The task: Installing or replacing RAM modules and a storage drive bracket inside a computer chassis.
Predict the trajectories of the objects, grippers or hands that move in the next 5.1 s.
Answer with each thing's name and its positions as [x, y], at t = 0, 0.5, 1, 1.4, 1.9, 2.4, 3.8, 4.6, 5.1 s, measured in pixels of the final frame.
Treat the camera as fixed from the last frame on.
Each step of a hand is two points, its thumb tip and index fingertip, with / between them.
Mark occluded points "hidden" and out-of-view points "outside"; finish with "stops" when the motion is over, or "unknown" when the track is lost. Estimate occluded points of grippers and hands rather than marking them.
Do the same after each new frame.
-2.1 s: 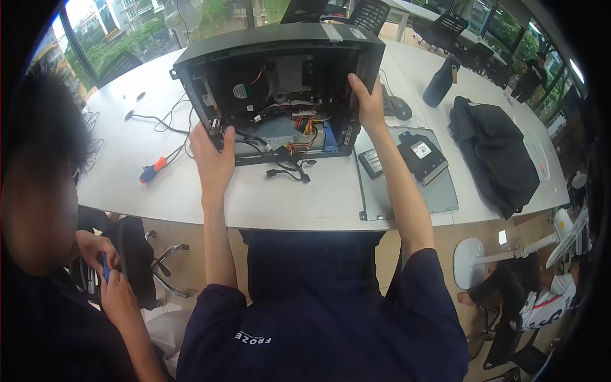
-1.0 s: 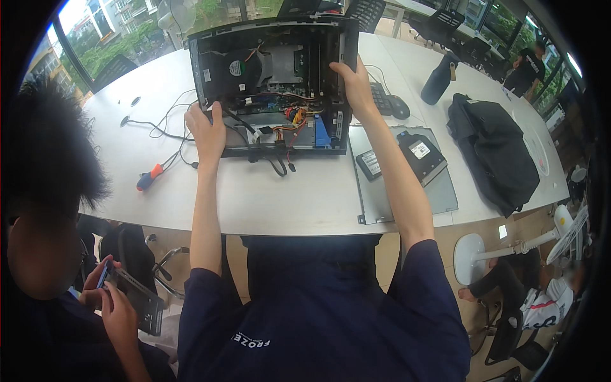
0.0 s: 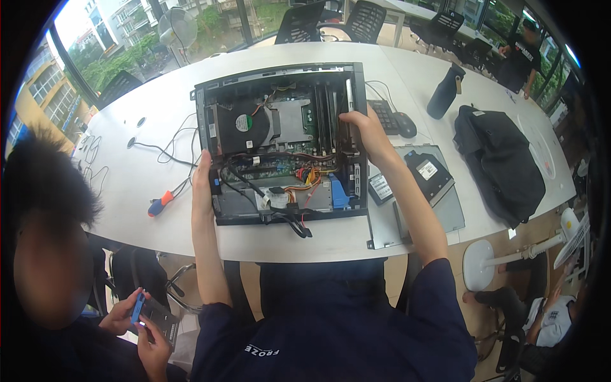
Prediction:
open black computer chassis: [284, 145] [283, 158] [284, 169] stops
left hand: [203, 149]/[222, 147] [211, 160]/[224, 165] [211, 168]/[219, 168] [213, 169]/[224, 164] [207, 174]/[218, 160] stops
right hand: [344, 116]/[340, 106] [337, 127]/[332, 126] [332, 137]/[332, 142] [333, 139]/[330, 146] [330, 135]/[320, 125] [313, 193]/[326, 179] [306, 190]/[322, 181] [304, 190]/[317, 181] [309, 135]/[308, 123]

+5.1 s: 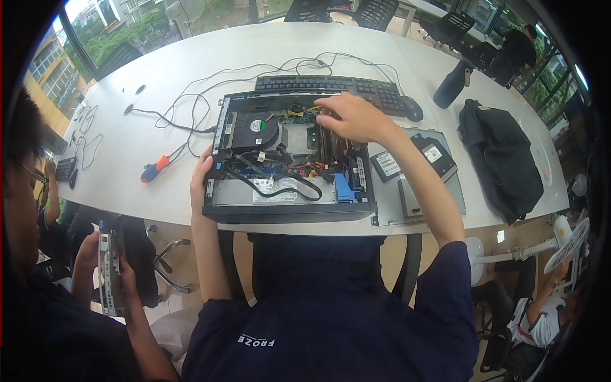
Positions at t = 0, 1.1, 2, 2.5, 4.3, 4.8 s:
right hand: [319, 121]/[319, 107] [311, 104]/[313, 105] [307, 103]/[316, 110] [326, 132]/[328, 126] [337, 118]/[321, 107] [334, 130]/[322, 124]

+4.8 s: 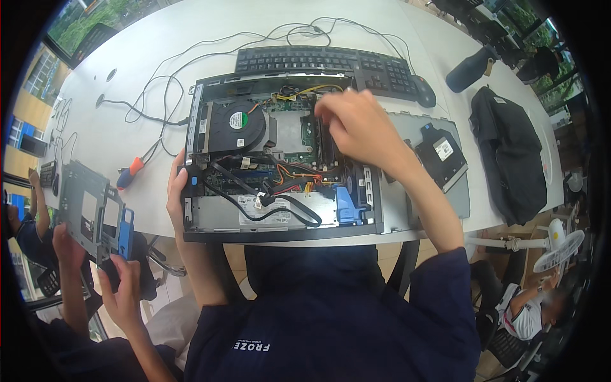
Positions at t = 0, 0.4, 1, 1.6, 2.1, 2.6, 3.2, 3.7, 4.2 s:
blue RAM module: [319, 137] [319, 137] [319, 137] [319, 137] [316, 130] [316, 127] [321, 84] [309, 91] [304, 109]
left hand: [180, 170]/[191, 146] [179, 165]/[191, 142] [183, 164]/[193, 142] [181, 161]/[184, 140] [173, 165]/[175, 147] [175, 158]/[184, 151] [176, 160]/[188, 155] [176, 159]/[190, 153] [171, 165]/[174, 156]
right hand: [338, 119]/[322, 110] [343, 160]/[327, 159] [338, 171]/[323, 161] [328, 171]/[324, 162] [319, 121]/[324, 112] [320, 119]/[321, 107] [318, 94]/[323, 56] [325, 92]/[311, 85] [303, 133]/[308, 99]

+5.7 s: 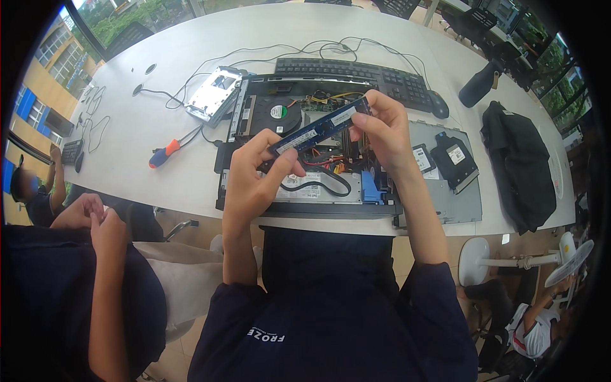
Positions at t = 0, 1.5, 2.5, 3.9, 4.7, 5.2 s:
blue RAM module: [320, 128] [321, 110] [318, 109] [314, 111] [329, 114] [318, 154]
left hand: [291, 151]/[291, 155] [294, 127]/[288, 108] [296, 129]/[287, 102] [291, 130]/[290, 113] [291, 134]/[290, 105] [301, 137]/[296, 111]
right hand: [353, 117]/[354, 117] [362, 108]/[365, 114] [358, 106]/[362, 113] [340, 109]/[340, 103] [339, 111]/[333, 102] [324, 146]/[315, 139]

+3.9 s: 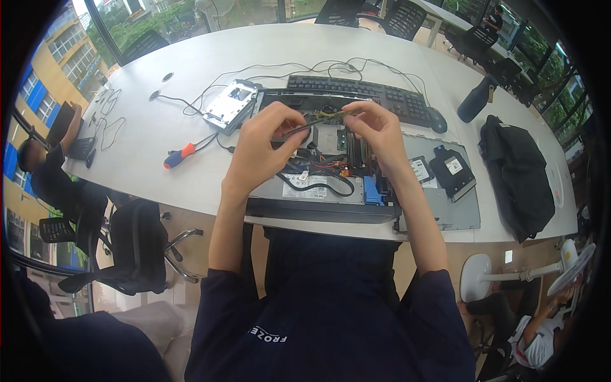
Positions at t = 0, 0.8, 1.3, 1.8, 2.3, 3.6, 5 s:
blue RAM module: [323, 120] [335, 124] [325, 158] [316, 129] [333, 119] [393, 99] [384, 118]
left hand: [302, 136]/[301, 121] [301, 140]/[301, 114] [310, 142]/[307, 120] [286, 126]/[280, 111] [282, 195]/[291, 170] [357, 269]/[366, 262] [374, 271]/[385, 258]
right hand: [345, 120]/[345, 115] [344, 121]/[339, 114] [330, 152]/[322, 146] [341, 135]/[335, 135] [352, 126]/[345, 126] [409, 109]/[400, 107] [388, 122]/[387, 116]

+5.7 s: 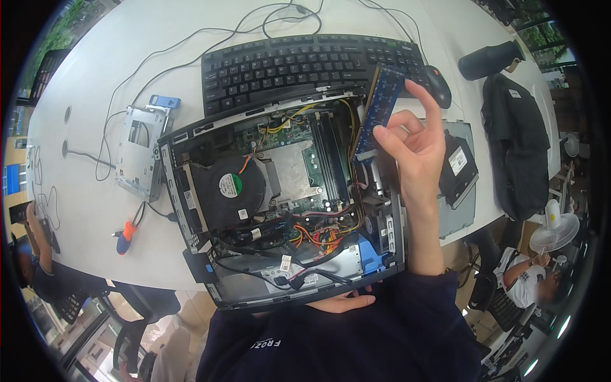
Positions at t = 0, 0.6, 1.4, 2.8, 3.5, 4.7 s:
blue RAM module: [378, 112] [361, 137] [368, 123] [329, 136] [329, 140] [332, 110]
left hand: [367, 300]/[375, 282] [369, 287]/[376, 269] [364, 279]/[372, 268] [365, 282]/[371, 274] [369, 282]/[375, 274] [366, 263]/[373, 252]
right hand: [377, 131]/[389, 97] [369, 150]/[375, 119] [371, 145]/[375, 112] [339, 137]/[337, 123] [334, 142]/[330, 110] [334, 120]/[329, 97]

